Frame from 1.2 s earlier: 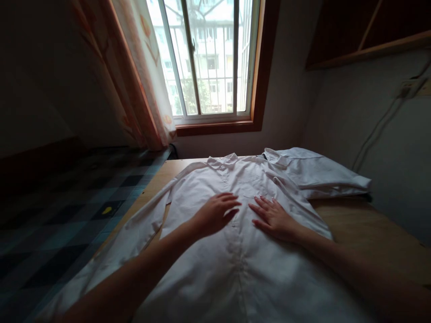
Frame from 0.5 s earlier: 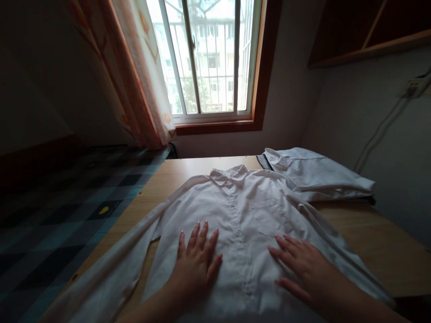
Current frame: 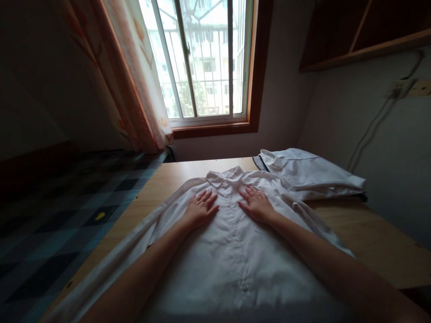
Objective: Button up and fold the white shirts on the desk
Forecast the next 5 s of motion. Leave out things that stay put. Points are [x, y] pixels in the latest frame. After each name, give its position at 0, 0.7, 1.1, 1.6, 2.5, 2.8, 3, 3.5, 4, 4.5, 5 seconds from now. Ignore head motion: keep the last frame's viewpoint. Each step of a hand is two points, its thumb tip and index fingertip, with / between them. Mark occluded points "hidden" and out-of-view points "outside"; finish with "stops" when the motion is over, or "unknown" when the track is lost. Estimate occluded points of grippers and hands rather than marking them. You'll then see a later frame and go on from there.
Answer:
white long-sleeved button-up shirt: [239, 256] [239, 253] [238, 247] [238, 243] stops
left hand: [217, 205]/[216, 194] [213, 189]/[212, 183] [210, 184]/[204, 178] [206, 180]/[205, 177] [207, 179]/[208, 173] [216, 180]/[218, 175] [217, 181]/[217, 175] [214, 180]/[209, 172] [223, 181]/[215, 176] [223, 179]/[213, 175] [224, 176]/[213, 173]
right hand: [240, 201]/[241, 191] [234, 186]/[235, 182] [245, 179]/[251, 173] [247, 174]/[249, 174] [247, 173]/[245, 172] [238, 175]/[235, 169] [235, 176]/[237, 169] [237, 175]/[243, 169] [230, 178]/[233, 172] [230, 178]/[234, 171] [238, 184]/[239, 175]

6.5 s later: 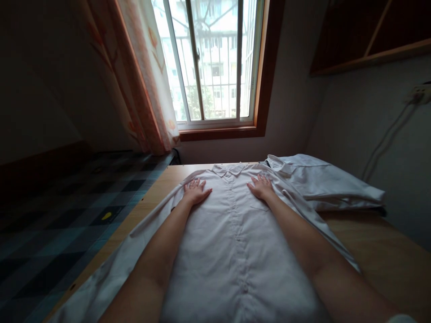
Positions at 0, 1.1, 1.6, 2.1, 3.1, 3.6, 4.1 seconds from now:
white long-sleeved button-up shirt: [239, 238] [239, 240] [240, 239] [240, 238] [240, 247] [242, 247] [239, 241]
left hand: [211, 189]/[205, 181] [204, 193]/[201, 185] [140, 233]/[130, 238] [113, 263]/[81, 279] [149, 179]/[147, 188] [260, 209]/[265, 212] [184, 209]/[189, 192]
right hand: [248, 184]/[252, 177] [235, 199]/[236, 190] unknown

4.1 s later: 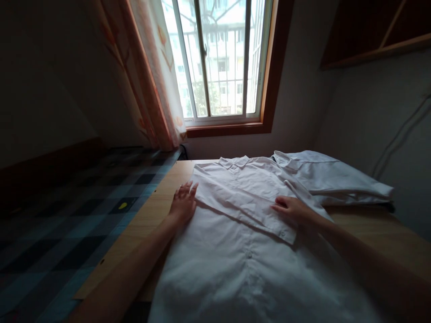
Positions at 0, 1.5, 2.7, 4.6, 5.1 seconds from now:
white long-sleeved button-up shirt: [245, 230] [245, 223] [243, 218] [246, 223] [246, 226]
left hand: [193, 199]/[197, 184] [195, 185]/[198, 181] [209, 172]/[206, 169] [228, 191]/[224, 182] [230, 192]/[225, 182]
right hand: [271, 206]/[280, 211] [295, 204]/[298, 209] [293, 207]/[298, 213] [292, 228]/[289, 235] [273, 220]/[278, 227]

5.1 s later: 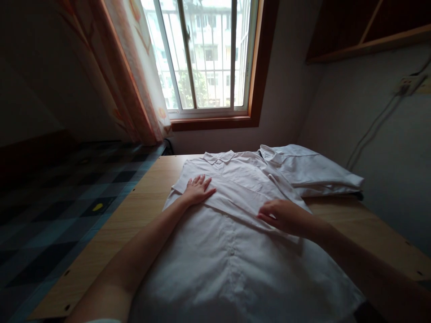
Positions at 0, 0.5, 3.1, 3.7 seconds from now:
left hand: [215, 189]/[210, 179] [209, 183]/[207, 177] [189, 183]/[193, 183] [178, 195]/[175, 185]
right hand: [256, 215]/[261, 222] [211, 195]/[215, 185] [239, 235]/[230, 238] [267, 182]/[266, 177]

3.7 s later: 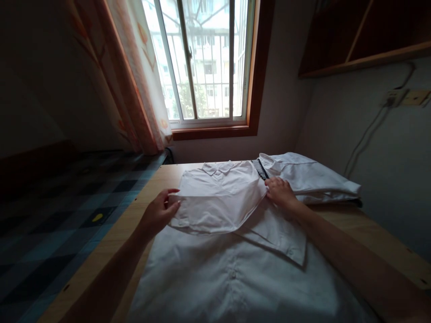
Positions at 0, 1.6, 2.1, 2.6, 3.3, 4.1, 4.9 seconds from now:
right hand: [269, 190]/[267, 185] [243, 170]/[248, 166] [244, 169]/[245, 167] [233, 170]/[236, 166] [239, 200]/[239, 191] [225, 216]/[222, 202] [250, 171]/[251, 172]

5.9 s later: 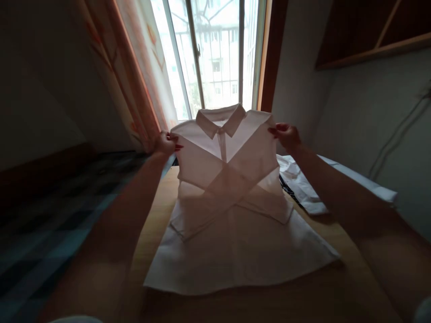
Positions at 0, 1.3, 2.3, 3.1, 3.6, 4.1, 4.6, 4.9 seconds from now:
white long-sleeved button-up shirt: [232, 205] [229, 228] [231, 231] stops
right hand: [268, 129]/[270, 129] [238, 196]/[239, 188] [279, 180]/[280, 183] [280, 180]/[282, 182] [275, 186]/[279, 179] [266, 212]/[267, 200] [248, 236]/[244, 219] [267, 234]/[265, 216]

